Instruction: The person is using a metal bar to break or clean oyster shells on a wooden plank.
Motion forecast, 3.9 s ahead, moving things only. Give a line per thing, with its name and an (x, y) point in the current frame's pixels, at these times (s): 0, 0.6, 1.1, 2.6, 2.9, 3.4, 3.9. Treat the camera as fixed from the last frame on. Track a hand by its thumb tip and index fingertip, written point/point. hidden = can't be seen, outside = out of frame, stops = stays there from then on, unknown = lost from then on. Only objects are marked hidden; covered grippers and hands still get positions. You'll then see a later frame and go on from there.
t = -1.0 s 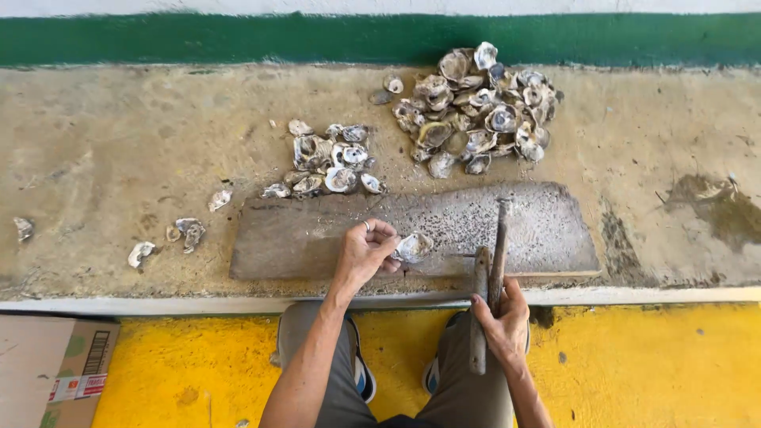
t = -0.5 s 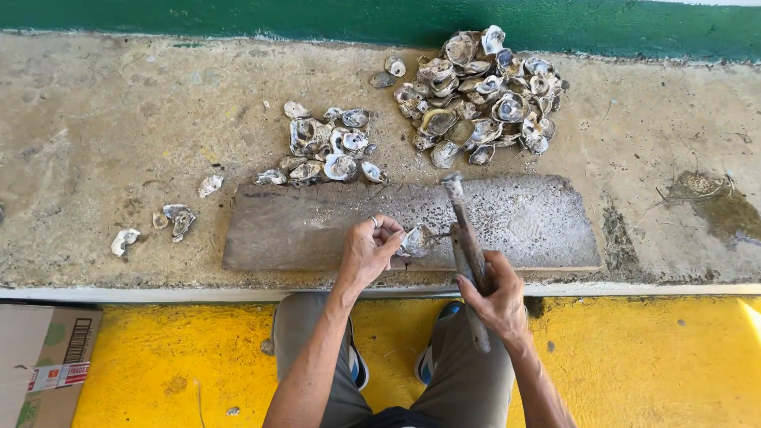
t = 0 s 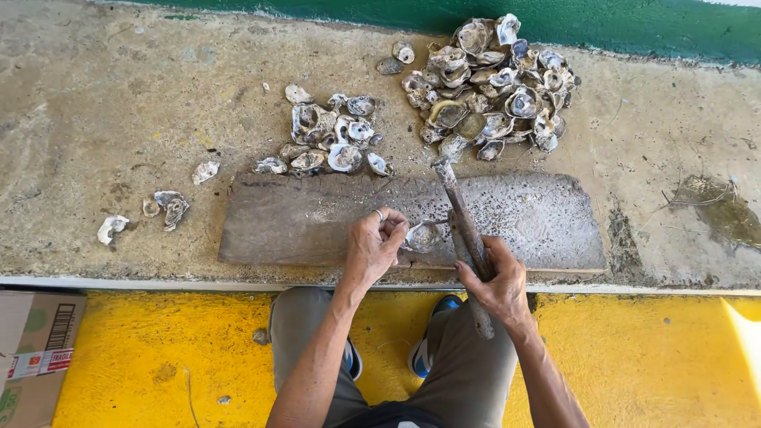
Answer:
long metal hammering bar: (465, 222) (452, 226) (451, 219) (479, 245) (491, 233) (491, 231) (474, 238)
short gray punch tool with spike: (470, 276) (464, 298) (449, 293) (412, 257) stops
gray-white oyster shell: (421, 237) (422, 224) (433, 219) stops
left hand: (406, 226)/(406, 225) (408, 195)/(402, 184) (461, 312)/(435, 260) (404, 280)/(407, 239) stops
right hand: (461, 265)/(478, 243) (452, 266)/(472, 234) (450, 262)/(467, 230) (492, 289)/(498, 250) (505, 291)/(513, 254) (502, 287)/(505, 248) (490, 291)/(490, 253)

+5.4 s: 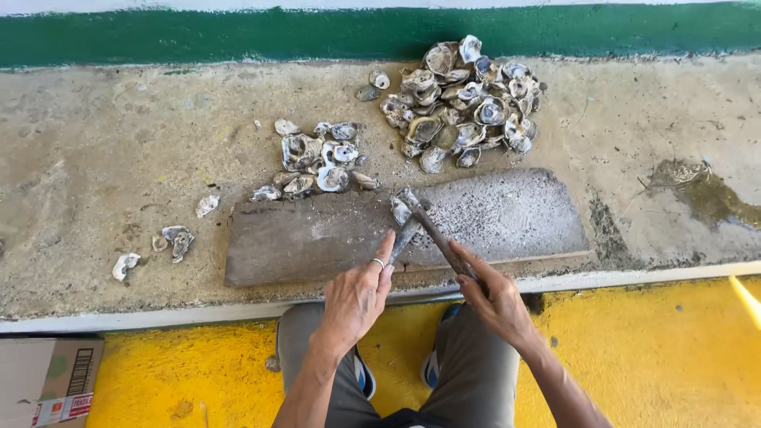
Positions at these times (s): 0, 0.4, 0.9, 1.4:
long metal hammering bar: (436, 237) (503, 204) (480, 212) (439, 225)
short gray punch tool with spike: (392, 254) (395, 244) (395, 247) (434, 270)
left hand: (389, 271)/(385, 232) (391, 270)/(384, 231) (390, 270)/(385, 231) (439, 320)/(414, 269)
right hand: (460, 280)/(458, 242) (507, 262)/(515, 226) (488, 266)/(494, 234) (423, 279)/(447, 236)

